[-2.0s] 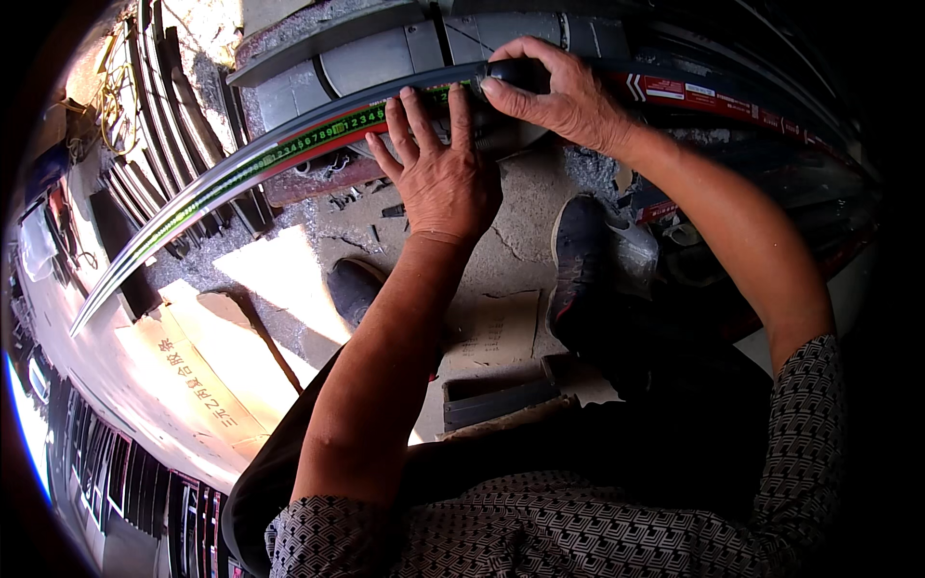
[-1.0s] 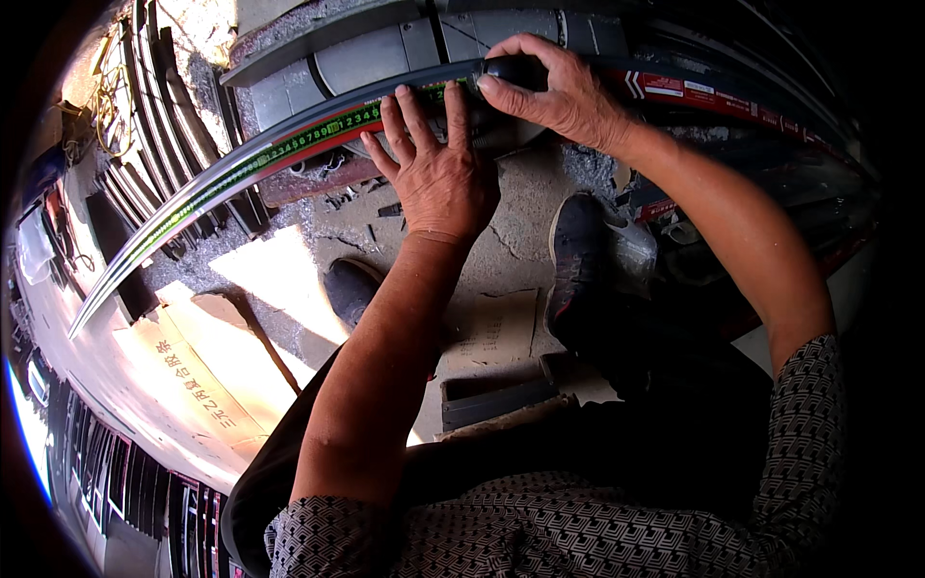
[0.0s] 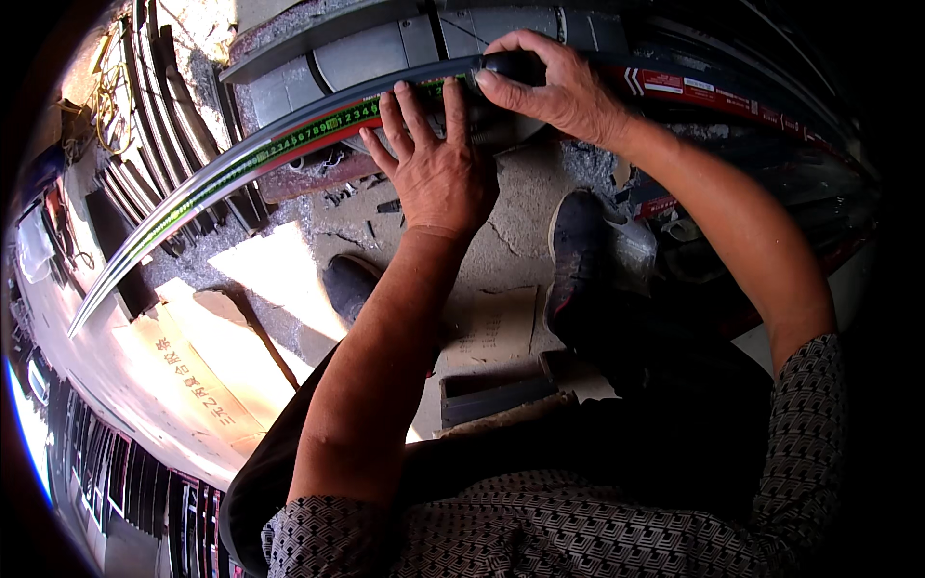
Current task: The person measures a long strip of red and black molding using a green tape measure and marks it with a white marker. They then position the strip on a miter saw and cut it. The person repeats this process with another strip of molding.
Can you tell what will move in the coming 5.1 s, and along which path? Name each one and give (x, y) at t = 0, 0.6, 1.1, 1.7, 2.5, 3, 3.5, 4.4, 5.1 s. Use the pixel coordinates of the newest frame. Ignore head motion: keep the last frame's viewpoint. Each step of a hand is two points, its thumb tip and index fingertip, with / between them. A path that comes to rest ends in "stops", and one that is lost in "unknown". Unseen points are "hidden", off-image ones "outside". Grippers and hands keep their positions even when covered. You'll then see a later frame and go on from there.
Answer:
green tape measure with black case: (512, 66) (494, 67) (486, 69) (481, 69) (478, 69) (487, 68) (499, 71) (487, 43) (493, 47)
white marker pen: hidden hidden hidden hidden hidden (541, 178) (622, 124) (475, 26) (474, 35)
right hand: (484, 99)/(494, 53) (589, 94)/(593, 91) (526, 158)/(529, 161) (514, 152)/(516, 150) (512, 156)/(513, 167) (534, 180)/(543, 192) (609, 123)/(608, 119) (454, 50)/(460, 39) (457, 56)/(463, 42)

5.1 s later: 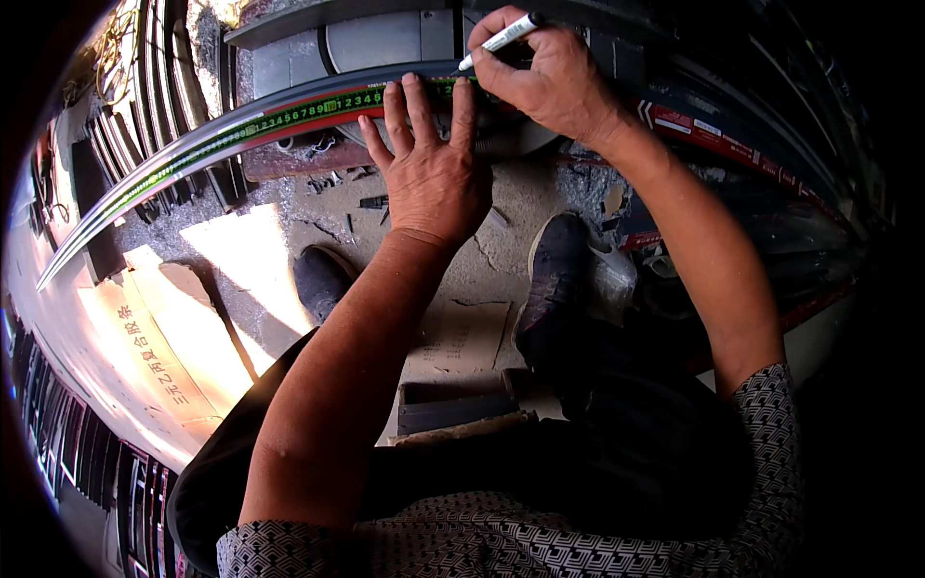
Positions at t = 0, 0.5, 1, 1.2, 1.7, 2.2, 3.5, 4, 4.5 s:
green tape measure with black case: (512, 56) (511, 57) (512, 57) (512, 57) (512, 58) hidden (522, 81) (520, 80) (532, 83)
white marker pen: (499, 40) (498, 42) (498, 41) (499, 41) (498, 41) (500, 40) (625, 77) (563, 196) (556, 208)
right hand: (476, 59)/(485, 46) (475, 61)/(483, 48) (477, 62)/(482, 49) (477, 62)/(482, 48) (477, 61)/(482, 50) (477, 60)/(482, 49) (604, 69)/(599, 54) (551, 198)/(549, 195) (550, 206)/(545, 206)

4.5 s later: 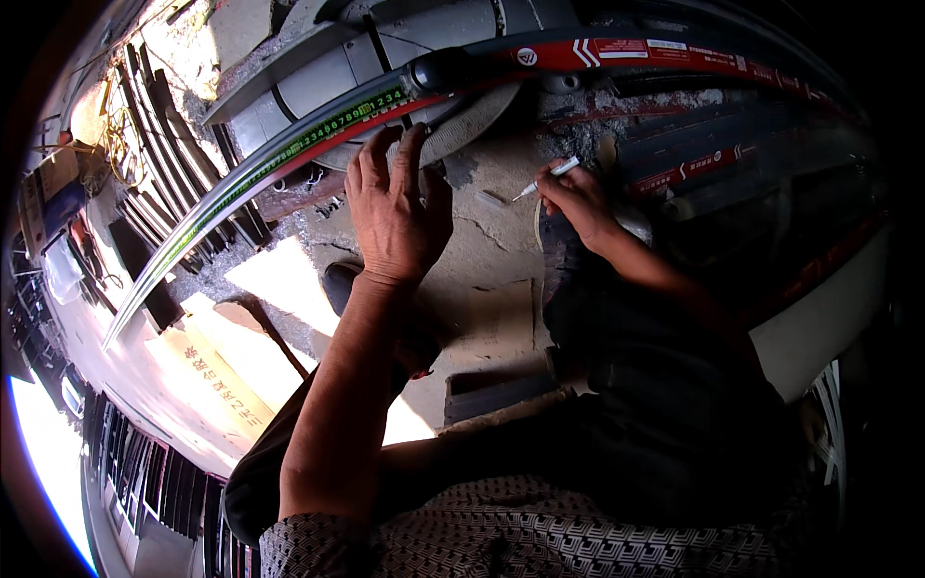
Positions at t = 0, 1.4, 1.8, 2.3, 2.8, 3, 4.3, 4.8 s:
green tape measure with black case: (439, 69) (439, 69) (439, 69) (439, 69) (439, 69) (439, 69) (423, 161) (438, 216)
white marker pen: (548, 176) (554, 179) (550, 176) (541, 176) (533, 192) (526, 196) hidden hidden
small translucent marker cap: (491, 201) (487, 212) (497, 214) (497, 216) (510, 223) hidden hidden hidden
left hand: (428, 174)/(422, 123) (489, 221)/(475, 214) (505, 224)/(502, 225) (507, 226)/(502, 225) (511, 237)/(504, 231) (501, 235)/(493, 233) (406, 260)/(411, 258) (253, 293)/(252, 295)
right hand: (539, 175)/(537, 177) (546, 178)/(543, 180) (545, 173)/(539, 176) (530, 178)/(529, 180) (514, 204)/(520, 207) (506, 207)/(512, 213) (428, 186)/(419, 142) (445, 242)/(438, 204)

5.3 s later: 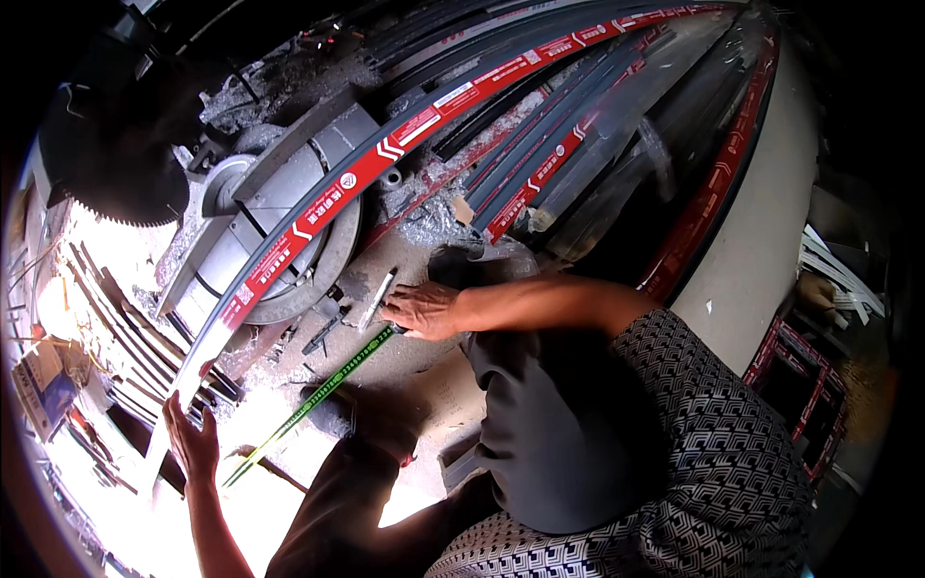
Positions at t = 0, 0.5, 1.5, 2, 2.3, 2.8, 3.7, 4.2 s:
green tape measure with black case: (400, 322) (410, 303) (401, 297) stops
long red and black molding strip: (348, 179) (333, 208) (340, 219) (339, 214) (333, 196) (326, 186) stops
left hand: (202, 413)/(174, 391) (205, 377)/(172, 349) (202, 354)/(198, 357) (200, 356)/(194, 354) (189, 342)/(184, 338) (187, 330)/(179, 323) stops
right hand: (407, 337)/(383, 313) (411, 318)/(398, 287) (474, 106)/(443, 84) (483, 95)/(445, 82) (480, 80)/(442, 66) (472, 72)/(435, 55) stops

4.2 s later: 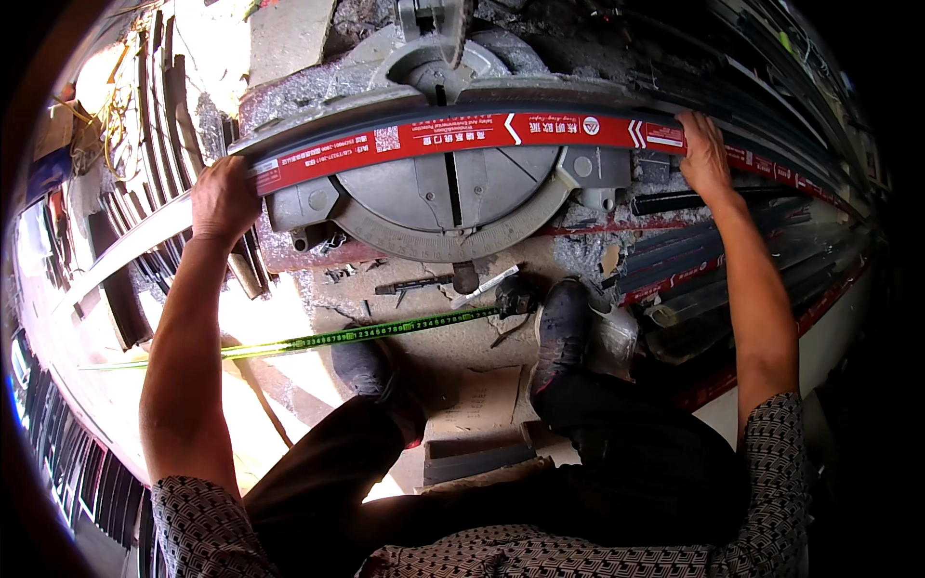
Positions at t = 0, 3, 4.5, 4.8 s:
long red and black molding strip: (468, 129) (460, 128) (444, 125) (444, 124)
miter saw with teal handle: (439, 87) (561, 33) (563, 149) (562, 149)
left hand: (246, 173)/(243, 174) (250, 171)/(252, 163) stops

